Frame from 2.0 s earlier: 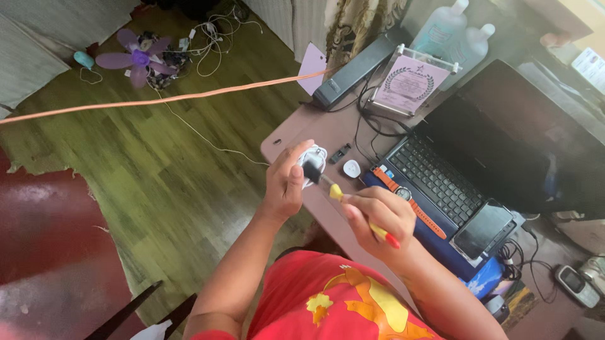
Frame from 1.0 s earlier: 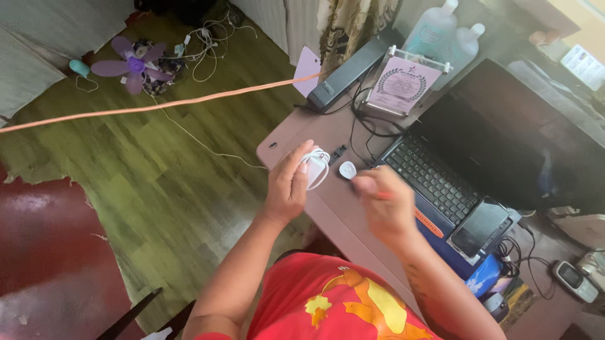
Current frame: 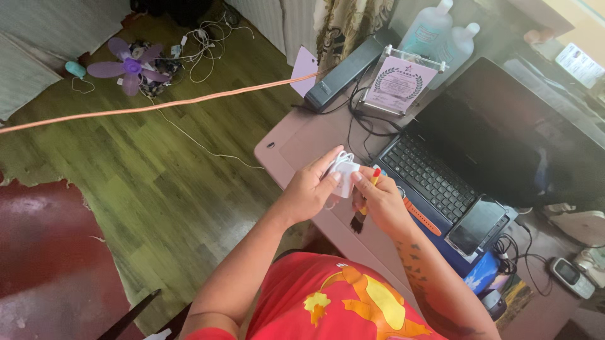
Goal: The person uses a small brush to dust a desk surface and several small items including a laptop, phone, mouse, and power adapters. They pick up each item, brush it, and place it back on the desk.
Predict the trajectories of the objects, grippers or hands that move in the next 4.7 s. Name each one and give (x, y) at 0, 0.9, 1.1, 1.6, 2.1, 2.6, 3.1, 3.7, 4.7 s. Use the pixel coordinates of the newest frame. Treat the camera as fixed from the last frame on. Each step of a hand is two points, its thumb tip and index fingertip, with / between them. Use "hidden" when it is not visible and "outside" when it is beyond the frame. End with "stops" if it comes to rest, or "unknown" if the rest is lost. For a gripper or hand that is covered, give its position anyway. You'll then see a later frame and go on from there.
small yellow paintbrush with red tip: (365, 202) (383, 198) (381, 197) (397, 199) (454, 252) (481, 339) outside outside (588, 313)
white power adapter with coiled cable: (344, 176) (335, 171) (336, 170) (350, 170) (415, 212) (530, 319) outside outside outside
left hand: (337, 175)/(340, 150) (325, 169)/(329, 149) (326, 166)/(329, 145) (340, 167)/(345, 146) (395, 198)/(407, 180) (475, 281)/(487, 270) (557, 335)/(565, 338) (578, 316)/(580, 321) outside/(563, 332)
right hand: (357, 174)/(344, 180) (392, 183)/(383, 190) (391, 186)/(383, 192) (410, 190)/(399, 195) (435, 230)/(443, 211) (484, 304)/(487, 289) outside (574, 336)/(571, 324) (572, 312)/(573, 300)

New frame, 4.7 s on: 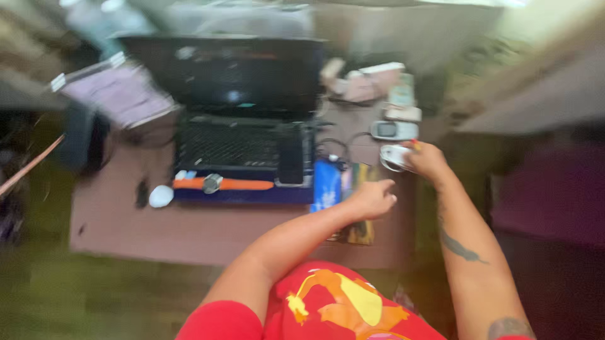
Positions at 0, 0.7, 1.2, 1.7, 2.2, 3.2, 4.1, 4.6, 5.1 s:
small yellow paintbrush with red tip: (416, 148) (429, 158) (394, 191) (285, 172) (7, 240) outside outside outside outside
white power adapter with coiled cable: (395, 157) (361, 178) (276, 198) stops
round black-and-white charging dock with short cable: (161, 196) (157, 193) (151, 196) (62, 194) (22, 198) outside outside outside outside
left hand: (393, 199)/(390, 183) (154, 199)/(144, 200) (145, 197)/(153, 202) (45, 197)/(55, 190) outside/(15, 187) outside outside outside outside
right hand: (406, 156)/(404, 147) (413, 162)/(419, 153) (381, 173)/(384, 168) (281, 162)/(287, 158) (23, 247)/(3, 238) outside outside outside outside

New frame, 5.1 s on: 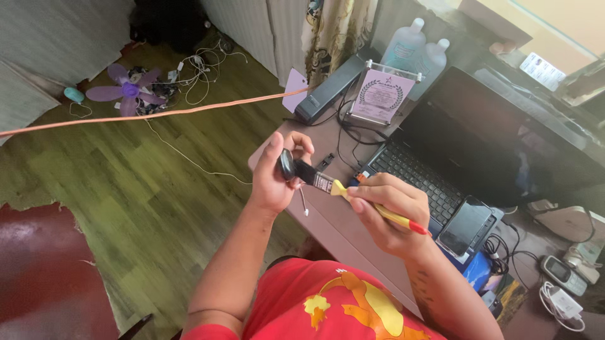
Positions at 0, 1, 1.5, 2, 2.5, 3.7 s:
small yellow paintbrush with red tip: (352, 195) (346, 182) (360, 196) (367, 214) (375, 225) (313, 189)
round black-and-white charging dock with short cable: (286, 164) (291, 132) (300, 132) (288, 120) (280, 106) (164, 136)
left hand: (272, 136)/(306, 151) (269, 120)/(308, 117) (275, 112)/(319, 116) (264, 103)/(305, 99) (258, 91)/(297, 87) (111, 131)/(179, 119)
right hand: (354, 199)/(356, 192) (351, 190)/(355, 183) (363, 201)/(365, 196) (367, 213)/(372, 214) (373, 221)/(376, 222) (318, 191)/(317, 185)

